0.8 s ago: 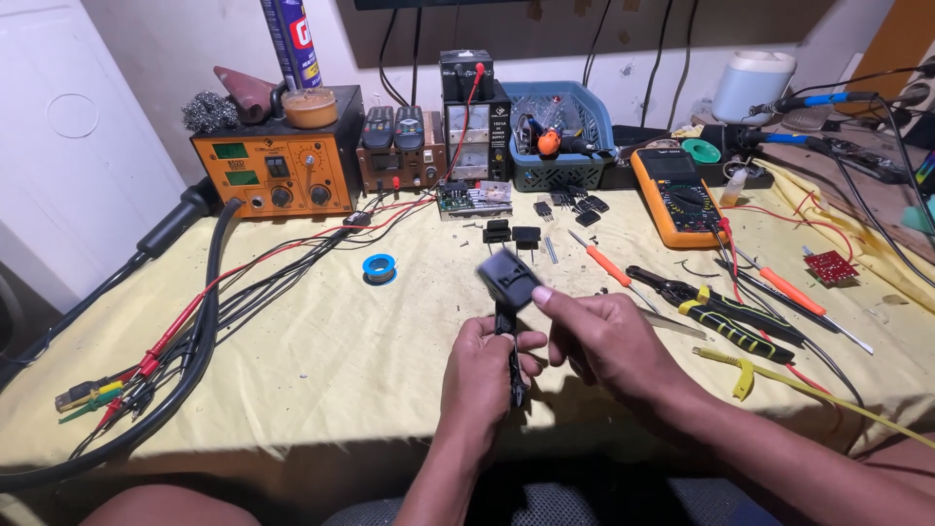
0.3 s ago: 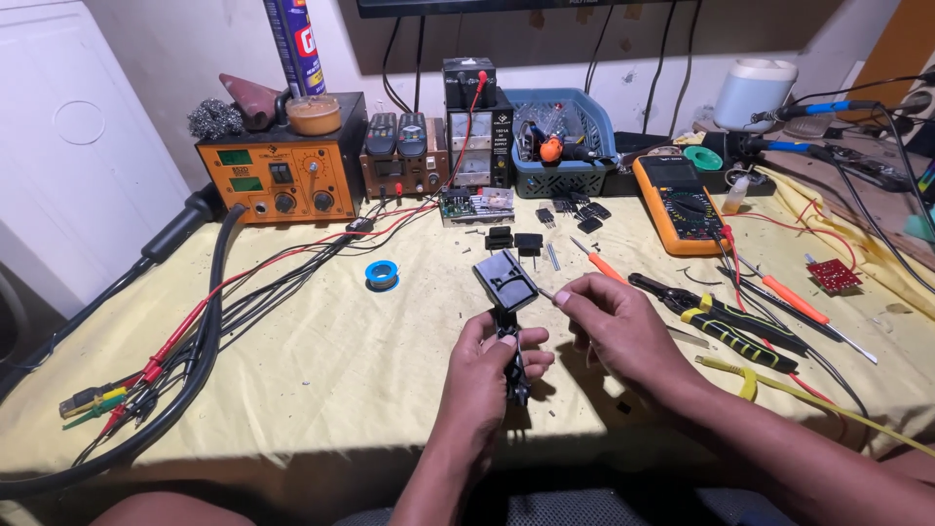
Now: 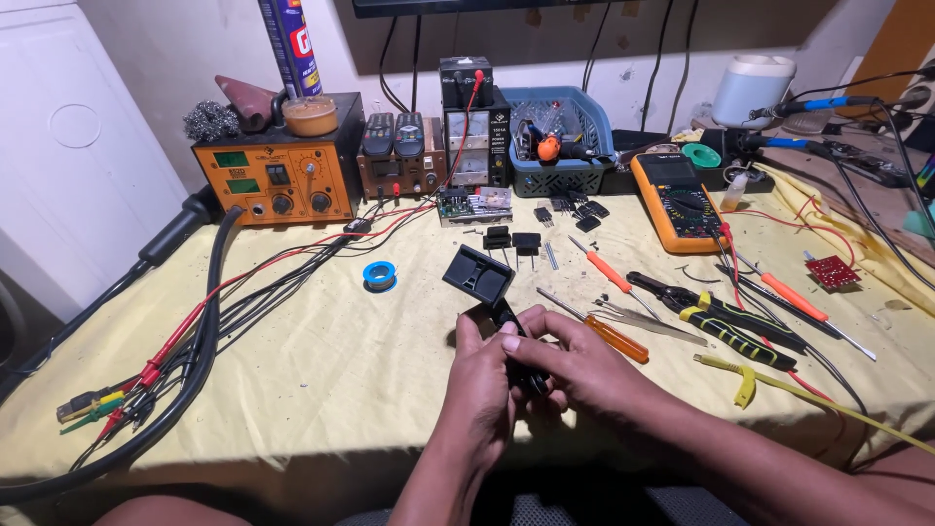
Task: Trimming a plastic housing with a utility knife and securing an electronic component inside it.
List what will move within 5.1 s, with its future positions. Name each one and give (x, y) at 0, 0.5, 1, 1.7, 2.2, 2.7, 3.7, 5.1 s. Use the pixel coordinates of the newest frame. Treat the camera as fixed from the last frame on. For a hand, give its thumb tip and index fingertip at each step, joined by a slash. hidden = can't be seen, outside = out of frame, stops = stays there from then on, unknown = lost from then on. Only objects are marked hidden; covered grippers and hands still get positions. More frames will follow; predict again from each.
black plastic housing with hinged arm: (484, 283) (495, 313) (492, 309) (481, 301) (477, 301) (482, 302) (481, 302) (499, 309)
small black component with two metal pins: (526, 243) (526, 243) (526, 243) (526, 243) (526, 243) (551, 219) (585, 287) (577, 292)
left hand: (519, 330)/(494, 307) (472, 305)/(472, 291) (458, 302)/(464, 305) (455, 290)/(473, 289) (452, 291)/(466, 283) (456, 287)/(475, 285) (512, 320)/(483, 283) (515, 349)/(500, 283)
right hand: (503, 339)/(508, 350) (553, 336)/(542, 341) (549, 341)/(538, 325) (549, 325)/(526, 337) (530, 255)/(521, 225) (557, 231)/(560, 210) (575, 303)/(580, 273) (561, 306)/(572, 268)

